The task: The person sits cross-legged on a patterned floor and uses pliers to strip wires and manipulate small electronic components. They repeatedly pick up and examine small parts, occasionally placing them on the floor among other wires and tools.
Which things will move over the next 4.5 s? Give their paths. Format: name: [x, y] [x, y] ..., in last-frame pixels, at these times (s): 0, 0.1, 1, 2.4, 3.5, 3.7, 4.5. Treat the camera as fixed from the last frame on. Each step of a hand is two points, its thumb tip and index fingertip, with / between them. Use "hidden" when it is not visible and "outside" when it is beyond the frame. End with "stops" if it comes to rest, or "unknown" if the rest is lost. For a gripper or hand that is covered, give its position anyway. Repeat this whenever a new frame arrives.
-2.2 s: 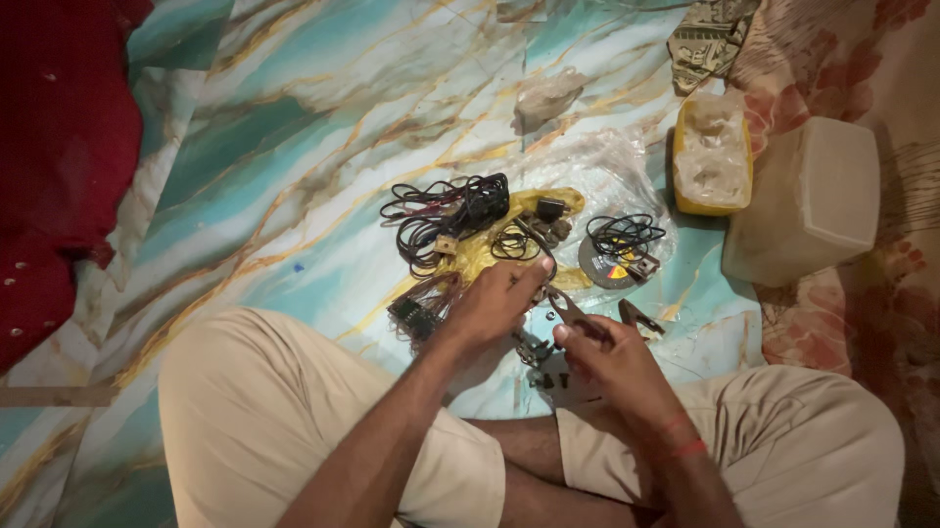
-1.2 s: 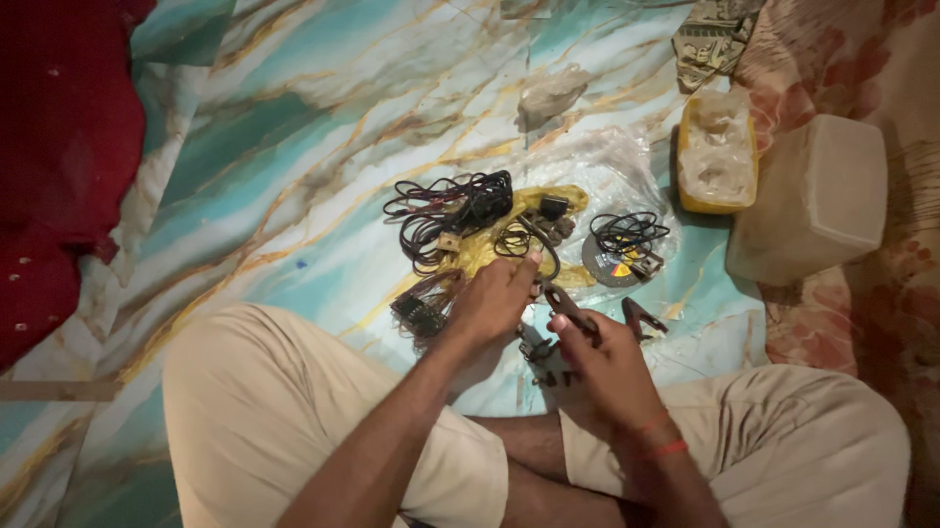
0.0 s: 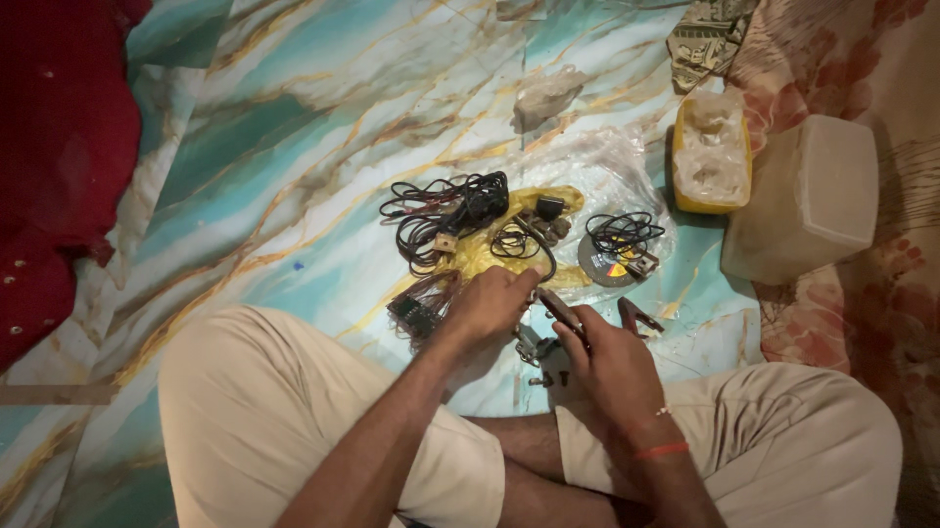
small metal pliers: [561, 311] [551, 305] [547, 305] [559, 299] [551, 296] [550, 295] [600, 287]
small metal connector: [533, 295] [526, 293] [529, 282] [529, 279] [525, 269] stops
left hand: [538, 268]/[515, 316] [529, 268]/[525, 309] [531, 256]/[534, 287] [530, 242]/[513, 300] [516, 241]/[509, 287] [513, 243]/[510, 288] [508, 253]/[515, 283]
right hand: [561, 329]/[571, 325] [558, 326]/[568, 315] [557, 331]/[557, 306] [606, 300]/[583, 298] [573, 312]/[570, 294] [566, 312]/[568, 293] [594, 307]/[619, 274]

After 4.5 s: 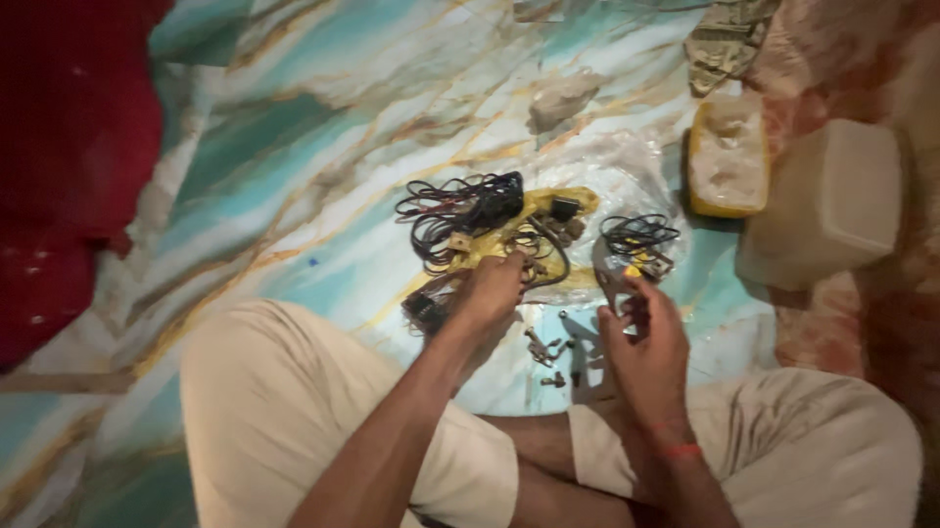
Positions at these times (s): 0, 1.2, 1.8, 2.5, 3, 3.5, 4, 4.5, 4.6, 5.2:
left hand: [518, 254]/[525, 284] [568, 314]/[556, 324] [571, 310]/[558, 322] [573, 314]/[562, 321] [573, 307]/[561, 318] [576, 309]/[563, 318] [571, 304]/[558, 315] [574, 302]/[565, 312] [575, 304]/[560, 319] [573, 312]/[559, 329]
right hand: [603, 309]/[628, 276] [565, 336]/[542, 343] [563, 334]/[544, 340] [569, 337]/[550, 347] [565, 342]/[558, 340] [576, 333]/[558, 345] [581, 329]/[560, 338] [597, 312]/[577, 316] [598, 305]/[571, 328] [608, 298]/[565, 338]

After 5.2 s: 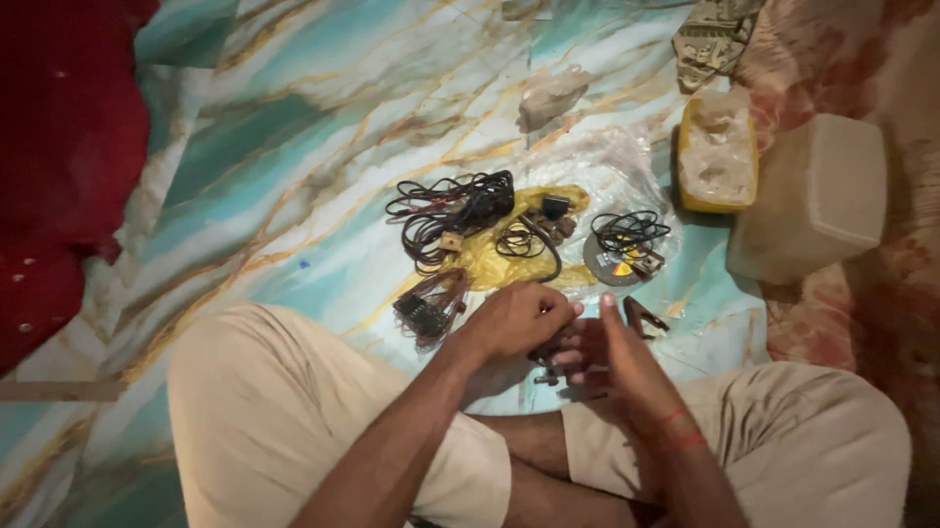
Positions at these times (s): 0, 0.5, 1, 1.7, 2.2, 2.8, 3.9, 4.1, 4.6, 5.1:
small metal connector: hidden hidden hidden [557, 300] [554, 308] [564, 314] [574, 313] [569, 302] [554, 311] [540, 320]
left hand: [572, 311]/[558, 328] [576, 306]/[557, 320] [575, 303]/[561, 312] [559, 263]/[548, 298] [557, 273]/[547, 313] [569, 290]/[557, 322] [576, 296]/[555, 327] [564, 293]/[545, 314] [546, 337]/[535, 348] [531, 345]/[536, 333]
right hand: [608, 297]/[564, 337] [631, 296]/[574, 329] [619, 297]/[567, 331] [598, 317]/[576, 323] [587, 325]/[578, 301] [586, 331]/[564, 299] [612, 306]/[585, 304] [610, 306]/[584, 304] [603, 309]/[585, 306] [594, 314]/[579, 309]

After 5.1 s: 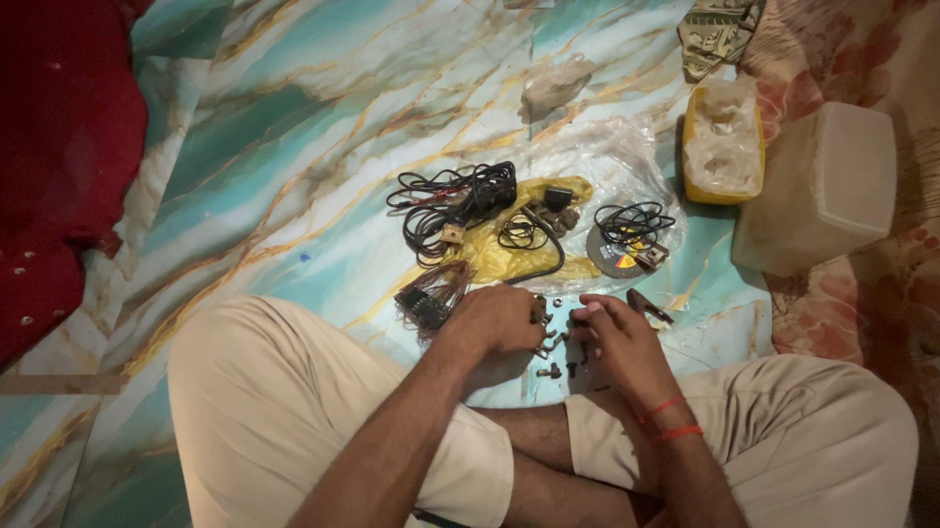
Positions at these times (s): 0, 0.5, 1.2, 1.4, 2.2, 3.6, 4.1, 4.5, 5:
small metal connector: [539, 312] [541, 284] [568, 295] [575, 292] [572, 291] [584, 289] [578, 292] [574, 298] [581, 290]
left hand: [530, 337]/[535, 325] [537, 300]/[518, 306] [553, 281]/[554, 302] [558, 288]/[557, 308] [560, 298]/[549, 295] [575, 297]/[569, 315] [562, 301]/[562, 280] [556, 288]/[560, 281] [567, 291]/[569, 281]
right hand: [594, 307]/[579, 302] [553, 357]/[552, 322] [580, 311]/[584, 297] [587, 307]/[587, 292] [586, 316]/[589, 287] [600, 306]/[604, 277] [592, 308]/[594, 280] [582, 317]/[582, 280] [571, 318]/[581, 280]

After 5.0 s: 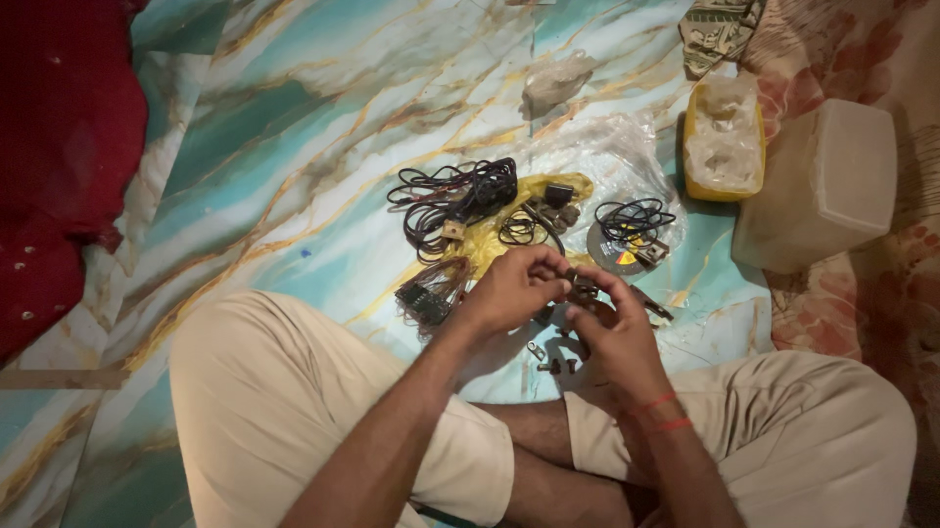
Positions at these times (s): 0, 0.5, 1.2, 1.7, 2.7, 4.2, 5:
small metal connector: [580, 286] [578, 282] [573, 288] [576, 285] [612, 287] [598, 282] [588, 283]
left hand: [566, 288]/[568, 277] [563, 280]/[563, 269] [553, 276]/[559, 262] [555, 295]/[579, 265] [557, 267]/[561, 271] [572, 280]/[577, 288] [572, 283]/[583, 270]
right hand: [571, 315]/[580, 276] [576, 301]/[581, 272] [571, 310]/[582, 265] [576, 314]/[579, 270] [622, 288]/[618, 270] [628, 281]/[605, 278] [612, 282]/[597, 274]

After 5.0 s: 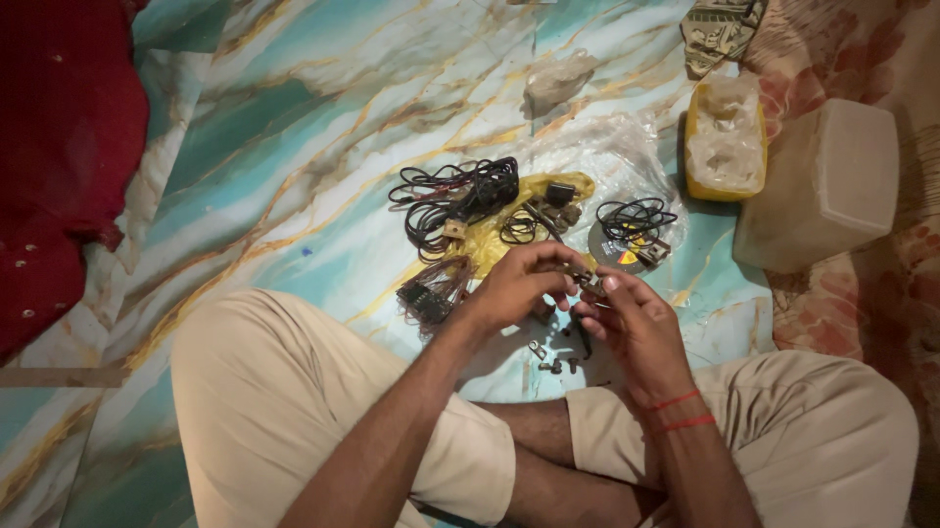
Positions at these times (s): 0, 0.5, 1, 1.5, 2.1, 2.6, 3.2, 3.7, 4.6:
left hand: [571, 282]/[582, 269] [577, 290]/[584, 274] [583, 296]/[585, 275] [584, 295]/[586, 277] [586, 296]/[584, 275] [561, 259]/[568, 269] [564, 264]/[564, 278] [550, 248]/[577, 248] [555, 247]/[563, 232]
right hand: [612, 281]/[597, 273] [612, 280]/[597, 270] [616, 279]/[602, 268] [611, 280]/[597, 273] [606, 287]/[596, 267] [585, 301]/[586, 277] [582, 296]/[576, 273] [598, 290]/[596, 263] [592, 287]/[578, 277]

